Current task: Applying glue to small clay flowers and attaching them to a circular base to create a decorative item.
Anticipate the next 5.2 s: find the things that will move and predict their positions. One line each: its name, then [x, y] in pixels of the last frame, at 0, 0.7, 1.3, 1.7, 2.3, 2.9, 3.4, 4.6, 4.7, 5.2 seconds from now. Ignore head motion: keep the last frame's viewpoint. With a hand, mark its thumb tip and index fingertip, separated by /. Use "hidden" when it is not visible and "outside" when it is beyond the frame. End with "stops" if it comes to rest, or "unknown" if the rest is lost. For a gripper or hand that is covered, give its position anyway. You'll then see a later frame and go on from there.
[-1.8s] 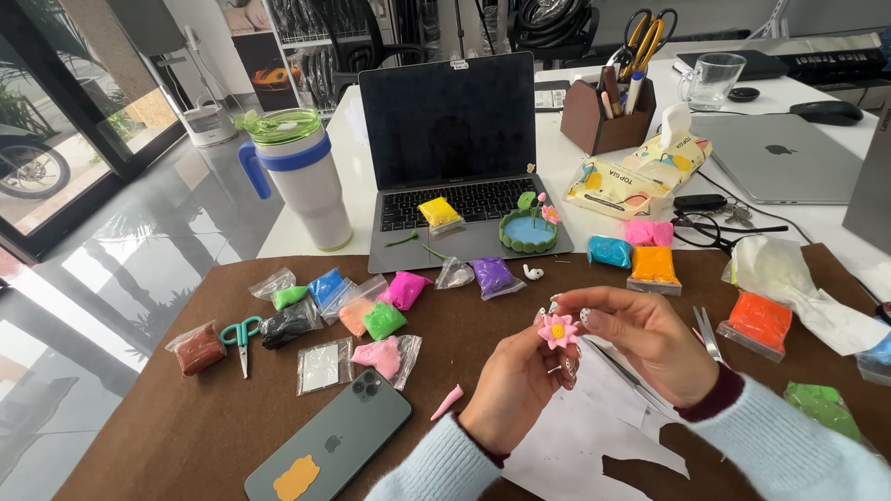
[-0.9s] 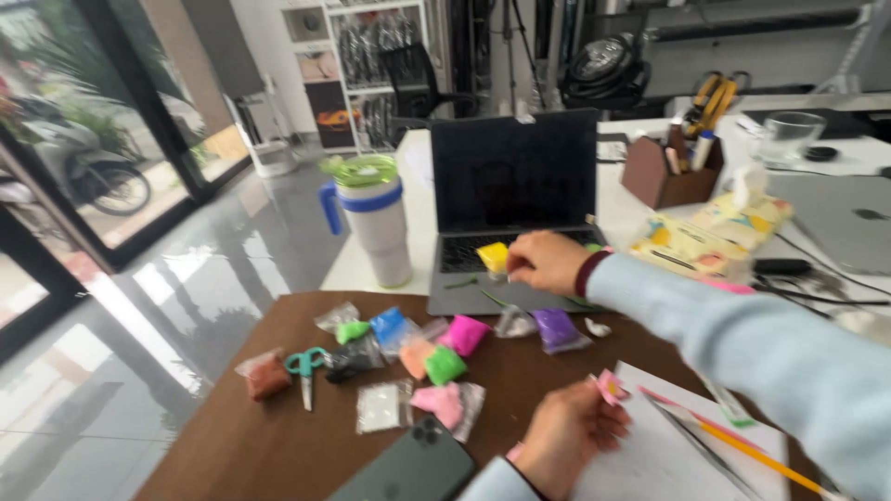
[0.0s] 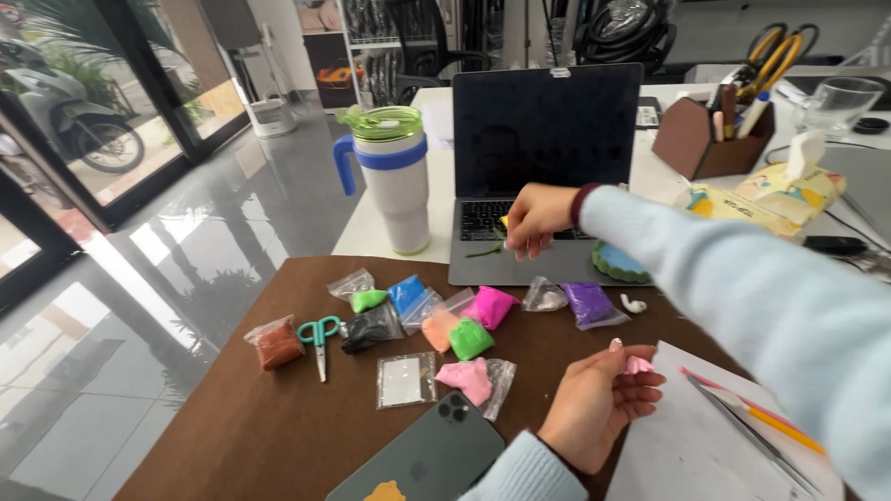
pink clay flower with yellow center: [638, 366] [680, 476] hidden hidden [675, 472] stops
thin green clay stem: hidden [842, 433] outside outside [642, 472] [610, 453] outside stops
green and white glue tube: [777, 386] [777, 386] [777, 386] [777, 386] [777, 386] [763, 378] [774, 409] outside outside outside
small orange glue cap: hidden [747, 348] [747, 348] [747, 348] [747, 348] [750, 349] [761, 360] outside outside outside
left hand: [618, 343]/[654, 354] [674, 481]/[706, 464] [783, 488]/[817, 496] outside [638, 466]/[632, 460] [622, 448]/[600, 418] [737, 406]/[722, 344] [797, 494]/[803, 494] [805, 498]/outside [827, 491]/outside
right hand: [507, 246]/[518, 247] [854, 439]/[848, 436] [778, 497]/outside outside [883, 400]/[851, 399] [754, 348]/[778, 353] [756, 375]/[739, 392] outside outside outside

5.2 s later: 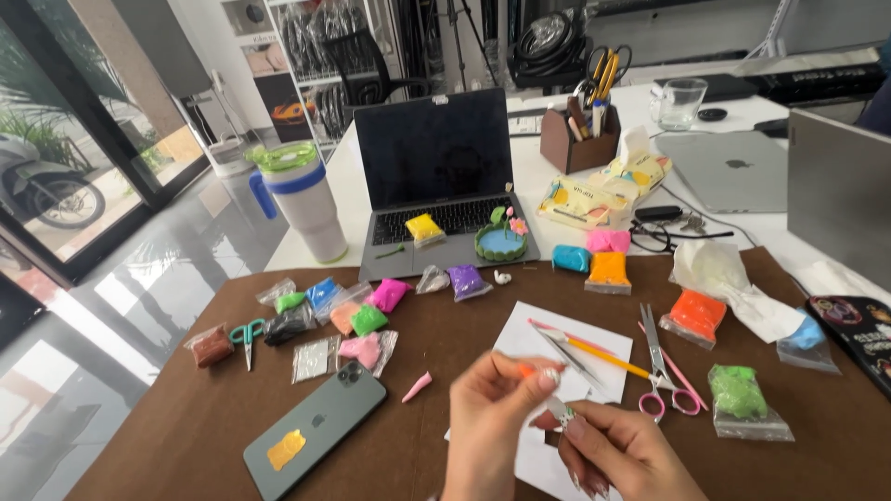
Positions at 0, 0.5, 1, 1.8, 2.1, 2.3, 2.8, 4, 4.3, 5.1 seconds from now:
thin green clay stem: [464, 388] [464, 388] [467, 368] [496, 360] [485, 360] [481, 361] stops
green and white glue tube: [562, 413] [611, 407] [616, 399] [621, 367] [625, 367] [623, 368] [613, 364] [610, 364] stops
small orange glue cap: [526, 370] [466, 343] [464, 332] stops
left hand: [556, 372]/[534, 388] [476, 352]/[445, 358] [467, 381]/[449, 400] [515, 373]/[506, 346] [525, 374]/[507, 372] [524, 374]/[508, 372] [525, 375]/[509, 373] stops
right hand: [568, 422]/[537, 432] [628, 419]/[588, 409] [633, 414]/[614, 407] [638, 371]/[652, 415] [652, 372]/[646, 396] [645, 371]/[639, 393] [644, 369]/[641, 398] [643, 370]/[648, 400] [646, 370]/[644, 391] [644, 366]/[665, 415]

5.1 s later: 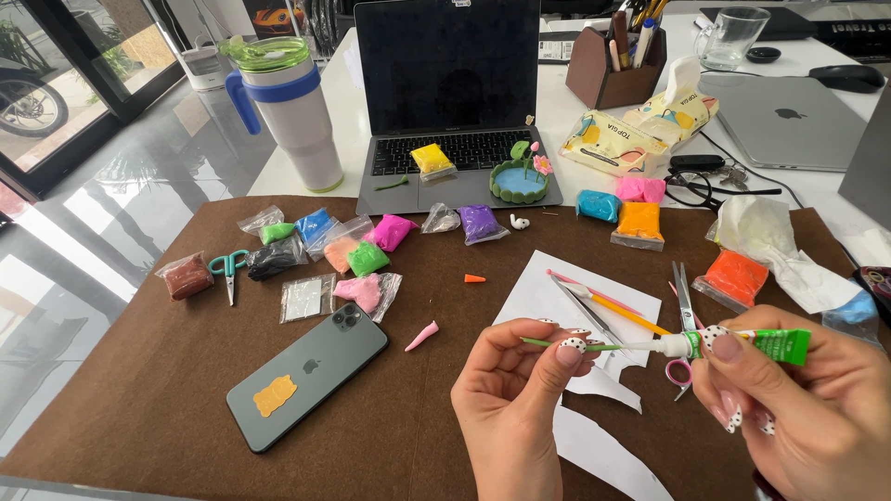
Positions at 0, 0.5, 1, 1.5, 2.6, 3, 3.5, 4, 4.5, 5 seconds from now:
thin green clay stem: [568, 345] [567, 345] [568, 346] [564, 344] [594, 329] [604, 330] [531, 349] [510, 356] [462, 341] [312, 411]
green and white glue tube: [729, 345] [739, 345] [731, 346] [734, 347] [735, 337] [776, 294] [844, 225] [844, 254] [820, 234] [413, 305]
left hand: [573, 344]/[553, 333] [570, 342]/[552, 333] [570, 341]/[553, 335] [568, 341]/[550, 334] [606, 328]/[578, 317] [604, 325]/[589, 318] [529, 346]/[520, 337] [509, 352]/[498, 343] [459, 342]/[449, 324] [296, 414]/[291, 393]
right hand: [718, 339]/[736, 396] [732, 341]/[739, 393] [721, 343]/[733, 390] [729, 347]/[730, 389] [731, 332]/[761, 387] [769, 290]/[770, 312] [829, 225]/[830, 226] [822, 258]/[819, 254] [811, 250]/[814, 255] [412, 296]/[433, 307]

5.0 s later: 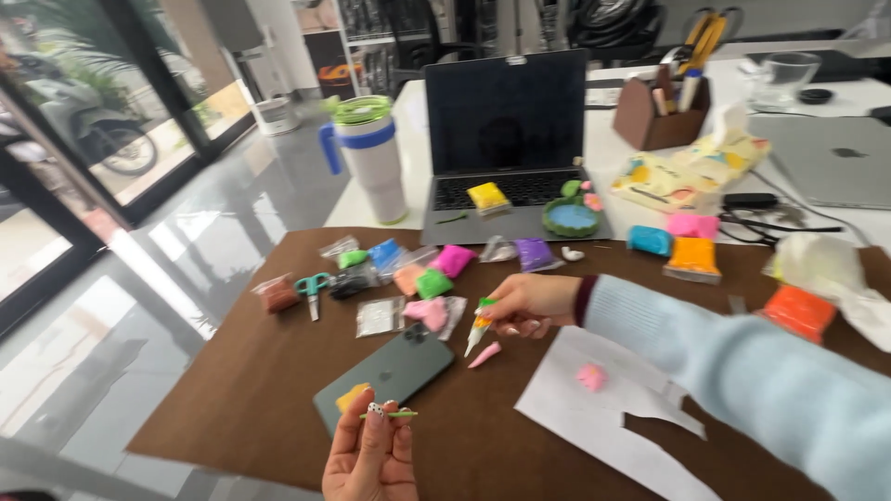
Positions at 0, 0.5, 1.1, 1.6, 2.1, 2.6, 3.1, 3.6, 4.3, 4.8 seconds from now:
pink clay flower with yellow center: [592, 377] [592, 377] [592, 377] [592, 377] [592, 377] [593, 375] [603, 379] [606, 385] stops
thin green clay stem: [388, 415] [405, 417] [553, 370] [685, 383] [739, 359] [699, 368] [643, 372] [638, 401] stops
green and white glue tube: [479, 324] [469, 350] [472, 341] stops
left hand: [376, 416]/[370, 398] [392, 416]/[388, 397] [527, 378]/[534, 376] [642, 384]/[674, 383] [612, 397]/[586, 343] [608, 392]/[601, 369] [621, 406]/[622, 368] [620, 406]/[622, 374] [625, 409]/[619, 380] [625, 411]/[619, 382]
right hand: [477, 316]/[496, 328] [464, 345]/[498, 330] [589, 381]/[572, 355] [674, 399]/[659, 380] [747, 380]/[743, 362] [704, 374]/[701, 366] [656, 376]/[657, 371] [658, 399]/[657, 407] stops

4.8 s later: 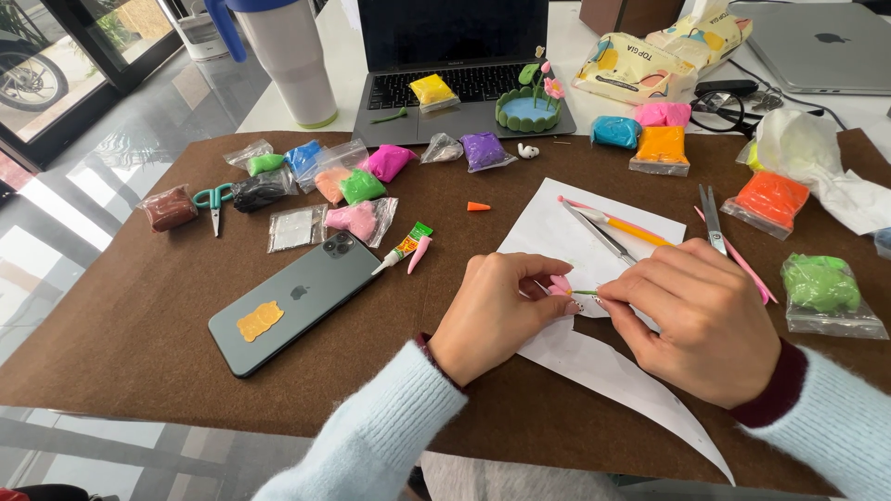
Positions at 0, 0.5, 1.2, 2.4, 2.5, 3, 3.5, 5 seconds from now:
pink clay flower with yellow center: [561, 287] [562, 283] [567, 262] [567, 279] stops
thin green clay stem: [586, 292] [585, 288] [596, 264] [596, 279] stops
left hand: [577, 307]/[572, 276] [556, 301]/[569, 270] [551, 249]/[568, 252] [566, 280]/[584, 271] [565, 281]/[583, 272] [564, 281]/[580, 272] [561, 271]/[575, 271] [568, 272]/[584, 266]
right hand: [608, 288]/[608, 296] [604, 287]/[608, 300] [613, 271]/[616, 269] [611, 288]/[613, 278] [613, 288]/[610, 280] [607, 289]/[607, 283] [616, 279]/[601, 267] [616, 284]/[604, 278]

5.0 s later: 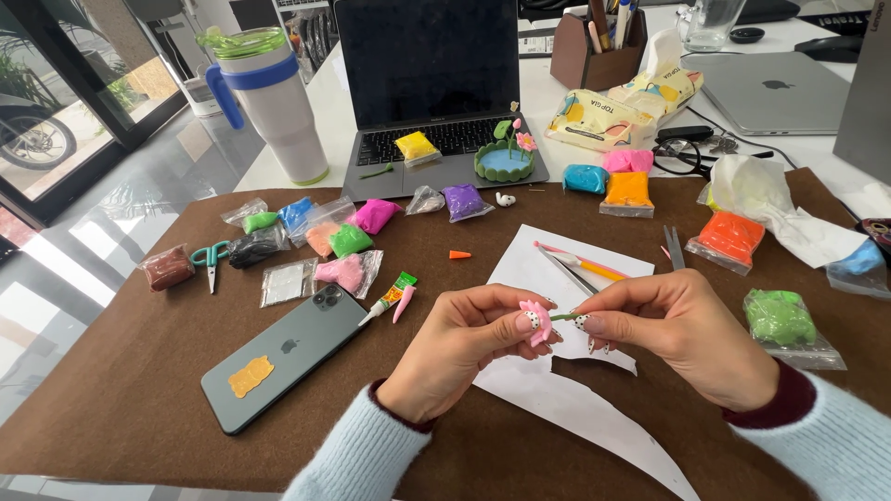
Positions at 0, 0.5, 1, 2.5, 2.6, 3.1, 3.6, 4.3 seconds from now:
pink clay flower with yellow center: [535, 321] [533, 313] [577, 283] [545, 289] [544, 292] [537, 301] stops
thin green clay stem: [565, 317] [565, 313] hidden [574, 294] [578, 290] [574, 300] stops
left hand: [532, 318]/[549, 310] [526, 309]/[543, 303] [529, 273]/[542, 305] [516, 269]/[557, 285] [504, 269]/[551, 291] [529, 275]/[549, 333] [528, 280]/[537, 328] [527, 285]/[541, 327]
right hand: [584, 325]/[573, 319] [573, 329]/[562, 309] [591, 311]/[579, 298] [589, 313]/[582, 303] [600, 297]/[595, 286] [598, 301]/[594, 293] [587, 314]/[583, 305] [586, 318]/[579, 305]

